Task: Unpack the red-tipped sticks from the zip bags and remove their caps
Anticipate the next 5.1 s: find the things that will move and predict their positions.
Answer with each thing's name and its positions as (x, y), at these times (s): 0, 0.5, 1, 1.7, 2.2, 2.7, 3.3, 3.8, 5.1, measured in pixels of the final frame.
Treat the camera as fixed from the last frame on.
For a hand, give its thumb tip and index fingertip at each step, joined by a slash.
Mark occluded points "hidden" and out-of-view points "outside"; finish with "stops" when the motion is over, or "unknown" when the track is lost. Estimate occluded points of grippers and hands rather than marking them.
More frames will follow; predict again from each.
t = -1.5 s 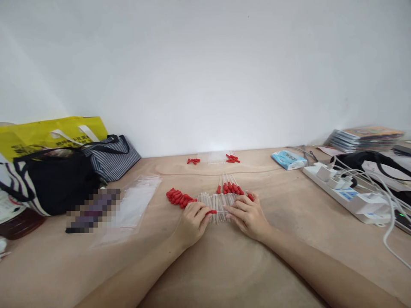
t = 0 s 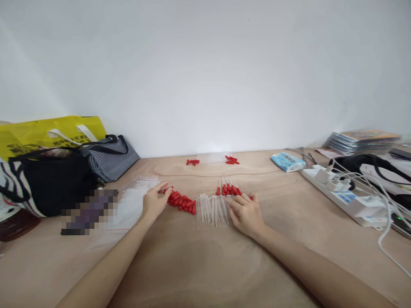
red cap: (168, 189) (169, 187) (170, 178) stops
red cap: hidden hidden hidden (237, 190) (220, 208) (206, 219) (214, 226) (214, 229) (163, 198)
clear stick: hidden hidden hidden (235, 181) (213, 193) (220, 214) (222, 226) (223, 228) (234, 209)
left hand: (170, 189)/(168, 183) (170, 186)/(170, 185) (162, 182)/(165, 184) (159, 185)/(161, 184) (215, 206)/(216, 214) (210, 217)/(209, 219) (215, 226)/(215, 228) (214, 227)/(214, 232) (160, 195)/(161, 197)
right hand: (231, 205)/(225, 203) (222, 216)/(227, 208) (236, 198)/(235, 193) (232, 185)/(237, 193) (223, 206)/(225, 216) (228, 219)/(226, 208) (225, 227)/(222, 225) (228, 229)/(225, 229) (232, 211)/(233, 204)

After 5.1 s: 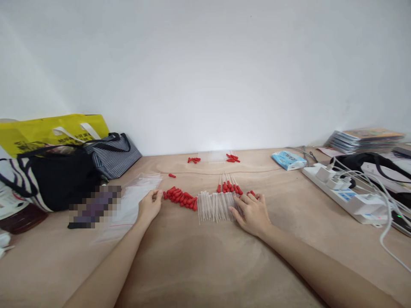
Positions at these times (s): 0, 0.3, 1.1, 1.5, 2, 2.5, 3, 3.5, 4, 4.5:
red cap: hidden (238, 188) (225, 201) (218, 209) (211, 225) (209, 226) (158, 188) (156, 196) (159, 196) hidden
clear stick: hidden hidden hidden (229, 207) (220, 224) (219, 225) (230, 198) (221, 203) hidden hidden
left hand: (161, 192)/(163, 194) (161, 190)/(160, 192) (177, 195)/(176, 192) (218, 218)/(219, 206) (213, 223)/(212, 223) (205, 223)/(208, 227) (160, 192)/(161, 184) (163, 192)/(163, 194) (164, 193)/(161, 192) (169, 193)/(168, 189)
right hand: (232, 207)/(233, 201) (237, 198)/(237, 198) unknown

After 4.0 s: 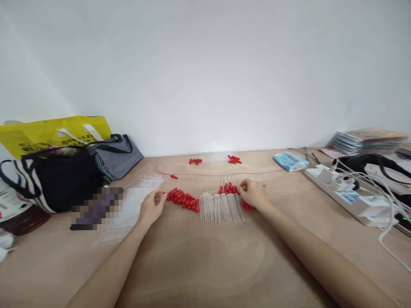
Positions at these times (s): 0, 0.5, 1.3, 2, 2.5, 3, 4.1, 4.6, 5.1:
red cap: (236, 190) (235, 189) (221, 218) (218, 225) (218, 226) (197, 207) (173, 196) hidden hidden
clear stick: hidden (232, 180) (233, 218) (226, 225) (226, 226) (234, 207) (237, 208) hidden hidden
red cap: hidden hidden hidden hidden hidden hidden (231, 189) (230, 190) (249, 196)
clear stick: hidden hidden hidden hidden hidden hidden hidden (229, 180) (236, 192)
left hand: (166, 195)/(163, 193) (171, 194)/(170, 191) (222, 221)/(224, 212) (220, 225)/(219, 225) (218, 225)/(218, 229) (193, 208)/(197, 203) (178, 196)/(178, 190) (196, 210)/(200, 209) (200, 211)/(205, 201)
right hand: (238, 188)/(240, 189) (234, 186)/(238, 191) (227, 221)/(229, 218) (229, 226)/(227, 225) (231, 228)/(229, 229) (239, 210)/(235, 208) (233, 195)/(234, 195) (229, 184)/(233, 190) (239, 195)/(244, 202)

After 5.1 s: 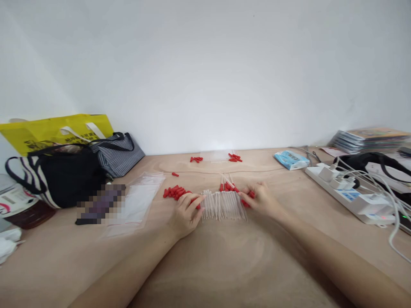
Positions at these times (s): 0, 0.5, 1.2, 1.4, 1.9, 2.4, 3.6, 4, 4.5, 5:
red cap: (250, 193) (227, 214) (227, 219) (241, 212) (258, 186) (258, 194) hidden hidden hidden hidden
clear stick: (237, 189) (218, 214) (219, 220) (203, 208) (210, 195) (214, 203) hidden hidden hidden hidden
red cap: hidden hidden hidden hidden (234, 187) (234, 187) hidden (233, 207) (224, 213) (226, 217)
clear stick: hidden hidden hidden hidden hidden (231, 178) hidden (217, 205) (218, 213) (219, 218)
left hand: (201, 208)/(206, 198) (219, 216)/(221, 211) (217, 217)/(217, 219) (203, 210)/(204, 212) (204, 200)/(210, 193) (215, 203)/(218, 203) (209, 210)/(210, 207) (205, 205)/(202, 189) (220, 215)/(222, 212) (218, 215)/(217, 218)
right hand: (240, 192)/(245, 199) (233, 216)/(235, 221) (232, 220)/(228, 220) (241, 214)/(237, 214) (259, 190)/(256, 186) (253, 194)/(254, 194) unknown

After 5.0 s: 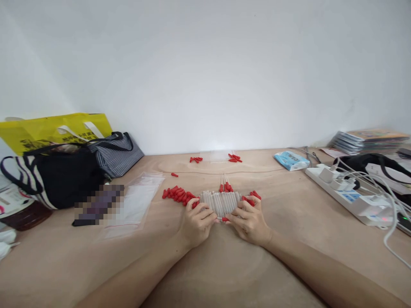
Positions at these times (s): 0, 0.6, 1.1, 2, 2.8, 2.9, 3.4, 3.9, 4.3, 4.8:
red cap: (225, 219) (251, 188) (258, 190) hidden hidden hidden hidden hidden hidden hidden
clear stick: (218, 220) (201, 200) (202, 206) hidden hidden hidden hidden hidden hidden hidden
red cap: hidden (230, 188) (230, 188) (230, 188) (233, 189) (233, 204) (227, 220) (239, 216) (253, 191) (260, 191)
clear stick: hidden hidden hidden hidden (222, 190) (218, 203) (219, 220) (208, 213) (199, 199) (219, 203)
left hand: (217, 217)/(216, 220) (197, 205)/(204, 192) (199, 205)/(205, 201) (206, 210)/(207, 206) (206, 211)/(207, 194) (211, 213)/(212, 197) (218, 219)/(219, 219) (206, 213)/(206, 217) (193, 206)/(201, 192) (219, 202)/(225, 199)
right hand: (228, 220)/(227, 219) (251, 193)/(247, 188) (255, 193)/(254, 192) (240, 184)/(245, 189) (231, 190)/(233, 193) (236, 203)/(237, 204) (228, 221)/(227, 218) (241, 218)/(240, 220) (254, 195)/(249, 192) (256, 193)/(257, 193)

